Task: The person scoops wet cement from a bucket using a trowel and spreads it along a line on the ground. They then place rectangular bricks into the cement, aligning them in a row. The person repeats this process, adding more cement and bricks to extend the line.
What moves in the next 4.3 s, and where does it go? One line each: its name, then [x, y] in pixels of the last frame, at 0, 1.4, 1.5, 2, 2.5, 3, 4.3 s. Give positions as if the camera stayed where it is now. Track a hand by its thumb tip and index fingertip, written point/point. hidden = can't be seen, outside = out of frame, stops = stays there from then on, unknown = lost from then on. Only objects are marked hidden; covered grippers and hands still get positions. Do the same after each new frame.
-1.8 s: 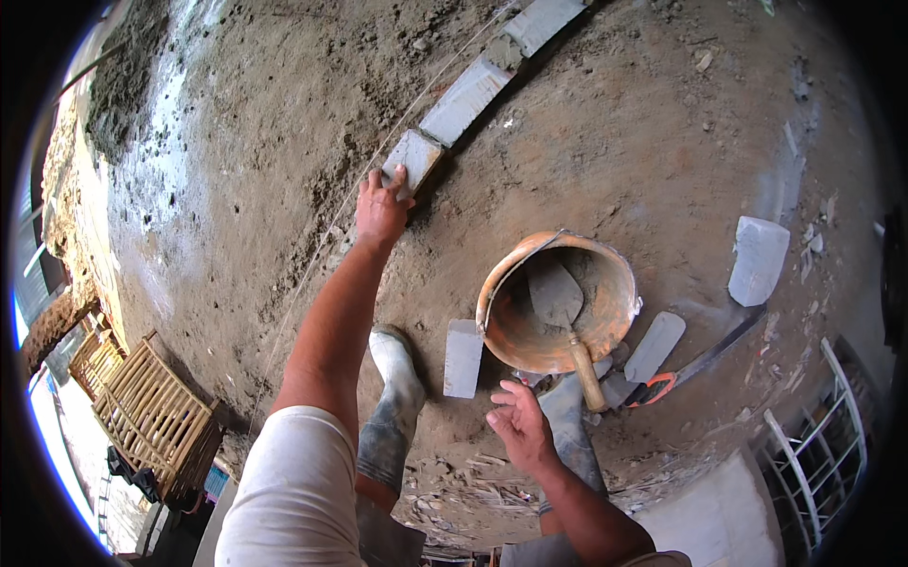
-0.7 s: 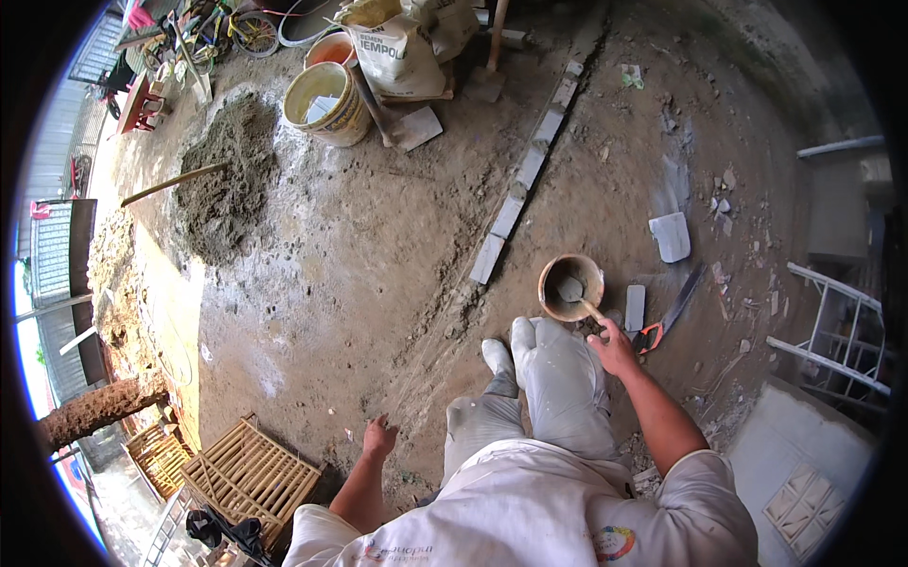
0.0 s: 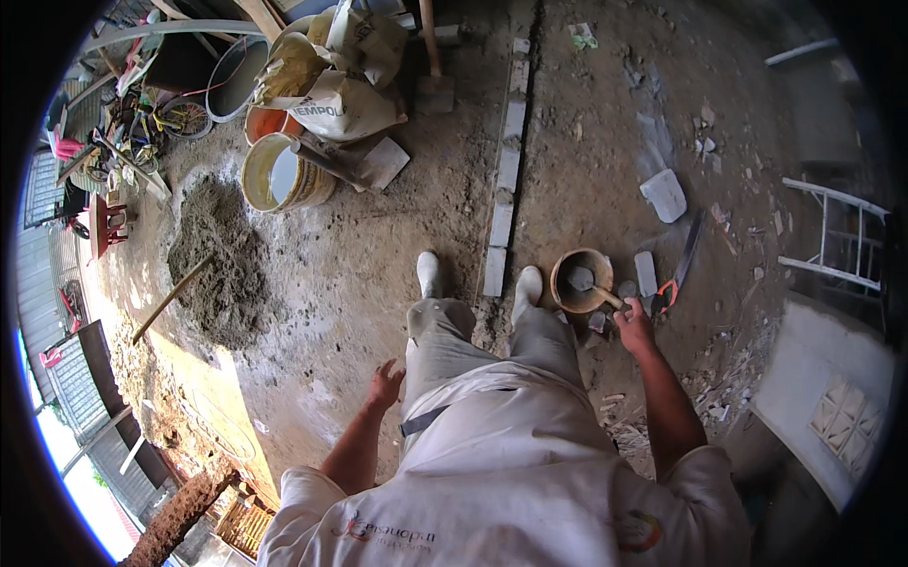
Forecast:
left hand: [403, 371]/[392, 361] [332, 339]/[328, 328] [331, 326]/[328, 315] [321, 313]/[317, 302] [334, 284]/[329, 270] [342, 253]/[337, 236] [471, 293]/[460, 285]
right hand: [616, 314]/[627, 300] [571, 344]/[588, 336] [575, 343]/[592, 335] [576, 334]/[593, 327] [593, 337]/[611, 333] [549, 357]/[564, 363] [516, 481]/[528, 470]

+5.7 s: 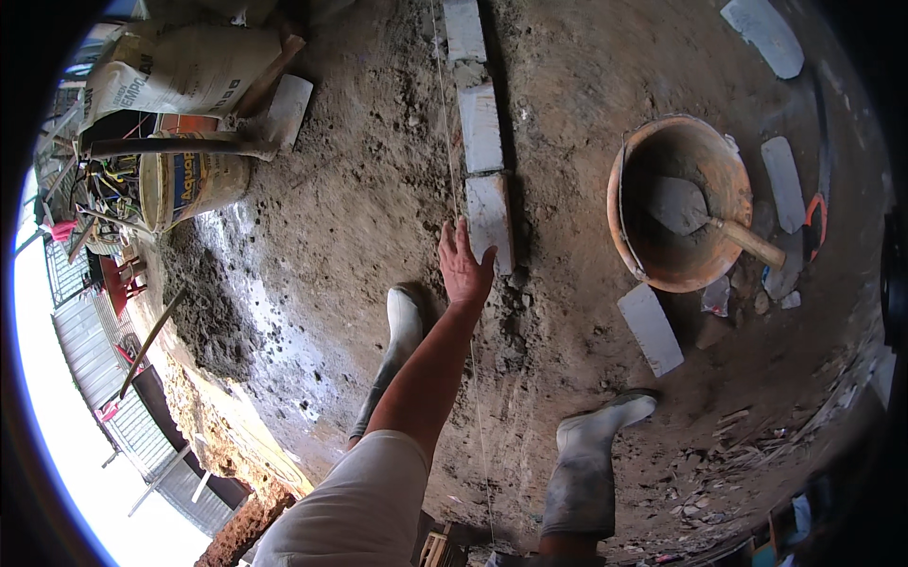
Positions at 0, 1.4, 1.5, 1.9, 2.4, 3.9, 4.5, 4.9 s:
wooden-handled trowel: [701, 218] [701, 218] [701, 218] [701, 218] [701, 218] [712, 223] [700, 254] [700, 238]
left hand: [490, 251]/[458, 220] [506, 229]/[492, 199] [510, 232]/[493, 199] [504, 226]/[490, 193] [505, 201]/[493, 174] [488, 251]/[485, 208] [507, 238]/[467, 192] [504, 241]/[472, 196]
right hand: outside outside outside outside outside [729, 313]/[746, 282] [696, 344]/[726, 315] [709, 309]/[728, 274]

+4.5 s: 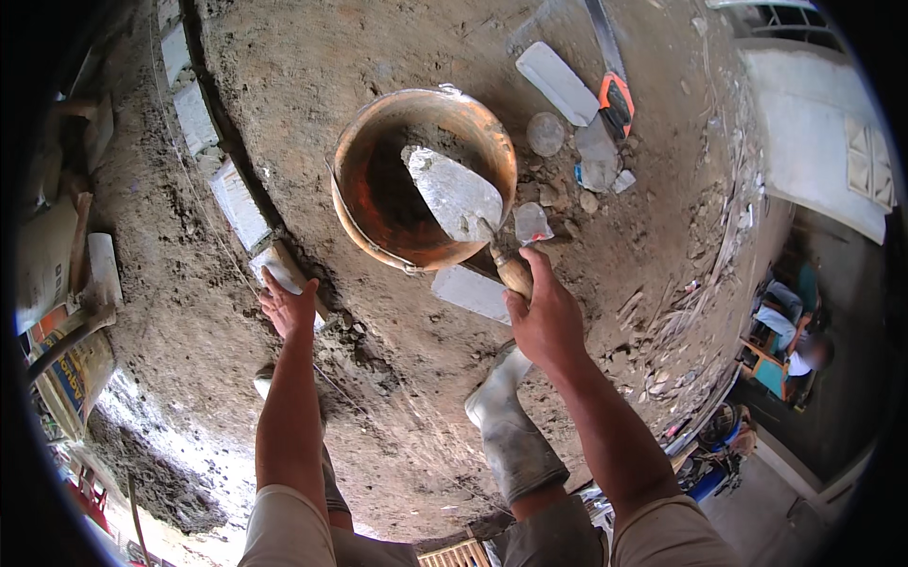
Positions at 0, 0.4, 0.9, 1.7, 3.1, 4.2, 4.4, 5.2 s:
white brick with brown side: [287, 285] [291, 285] [289, 286] [418, 370] [430, 371] stops
pale gray rectangular brick: [558, 84] [558, 84] [558, 84] [558, 84] [550, 335] [297, 283] stops
left hand: [313, 286]/[260, 267] [312, 289]/[266, 267] [307, 290]/[262, 269] [437, 389]/[396, 365] [449, 418]/[409, 348] [314, 282]/[270, 284] [311, 313]/[277, 284] [305, 309]/[261, 304]
right hand: [511, 295]/[529, 251] [506, 258]/[509, 214] [496, 261]/[500, 221] [572, 179]/[597, 150] [576, 393]/[531, 344] [369, 350]/[371, 320] [373, 348]/[374, 324] [388, 354]/[384, 334]

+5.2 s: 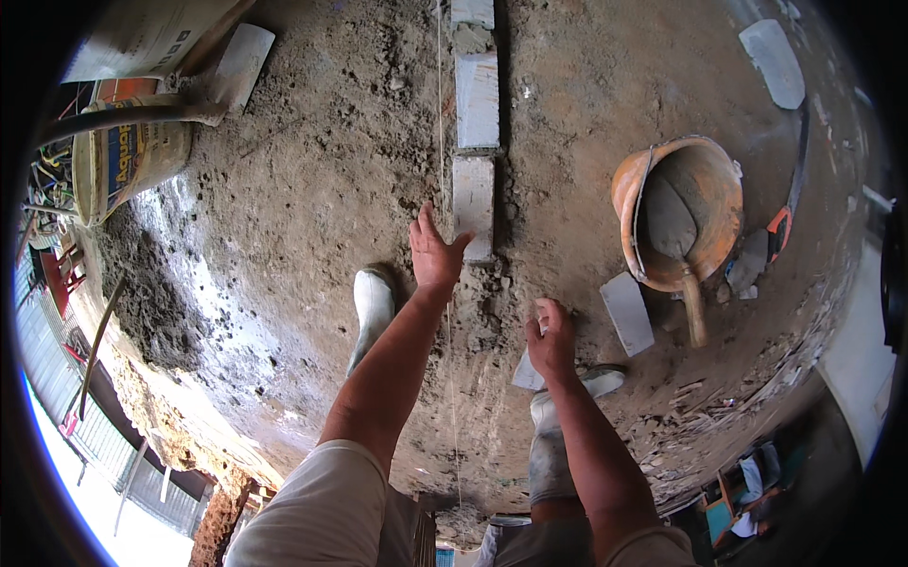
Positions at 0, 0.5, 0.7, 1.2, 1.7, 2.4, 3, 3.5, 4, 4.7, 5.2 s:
wooden-handled trowel: [678, 248] [678, 248] [678, 240] [611, 341] [531, 335] [485, 340] [516, 300] [729, 228] [663, 223] [632, 273] [533, 172]
left hand: [470, 234]/[427, 202] [469, 232]/[441, 215] [473, 223]/[444, 210] [474, 220]/[456, 202] [473, 219]/[447, 184] [472, 218]/[446, 182] [465, 220]/[427, 177] [578, 268]/[548, 216] [624, 227]/[609, 200] [509, 381]/[488, 349] [515, 417]/[506, 388]
right hand: [530, 321]/[538, 302] [691, 297]/[709, 277] [683, 288]/[697, 264] [568, 365]/[577, 349] [520, 302]/[511, 281] [484, 288]/[473, 277] [505, 308]/[513, 289] [734, 302]/[743, 280] [663, 251]/[659, 254] [650, 359]/[643, 338] [572, 237]/[572, 214]

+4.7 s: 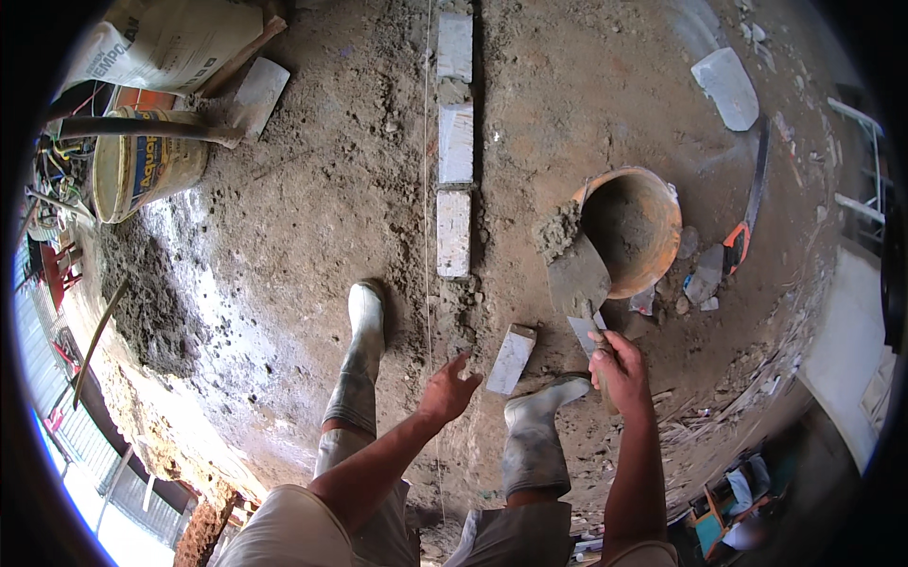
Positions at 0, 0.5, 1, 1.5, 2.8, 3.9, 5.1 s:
orange cement bucket: [627, 231] [627, 231] [627, 231] [627, 231] [578, 285] [341, 225] [336, 252]
wooden-handled trowel: [579, 283] [502, 205] [477, 241] [475, 243] [595, 302] [464, 249] [482, 208]
left hand: [481, 377]/[464, 351] [487, 410]/[480, 386] [483, 409]/[478, 386] [480, 408]/[474, 387] [566, 288]/[571, 270] [292, 255]/[283, 247] [293, 280]/[286, 274]
right hand: [596, 352]/[591, 336] [534, 258]/[534, 239] [490, 280]/[500, 273] [486, 284]/[492, 286] [613, 339]/[620, 326] [464, 334]/[468, 307] [486, 261]/[488, 262]

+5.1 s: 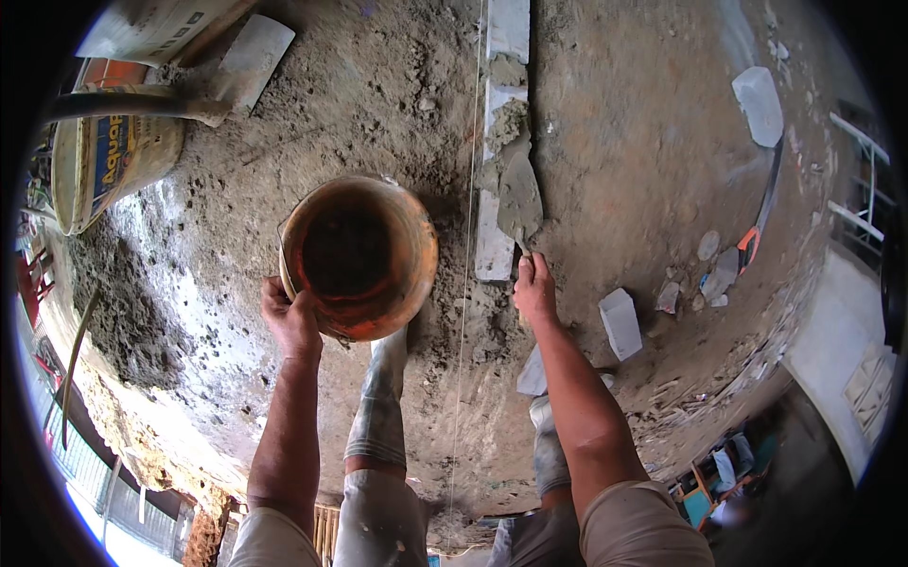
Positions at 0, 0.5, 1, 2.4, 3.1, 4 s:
orange cement bucket: [357, 257] [372, 260] [369, 263] [397, 245] [366, 267] [380, 277]
wooden-handled trowel: [518, 201] [516, 174] [517, 151] [413, 284] [566, 135] [517, 146]
left hand: [304, 295]/[295, 288] [318, 295]/[308, 288] [316, 299]/[307, 292] [319, 264]/[305, 249] [309, 298]/[300, 293] [328, 303]/[317, 300]
right hand: [524, 261]/[523, 260] [522, 227]/[528, 223] [525, 203]/[524, 211] [454, 332]/[447, 292] [533, 210]/[558, 190] [523, 200]/[530, 201]

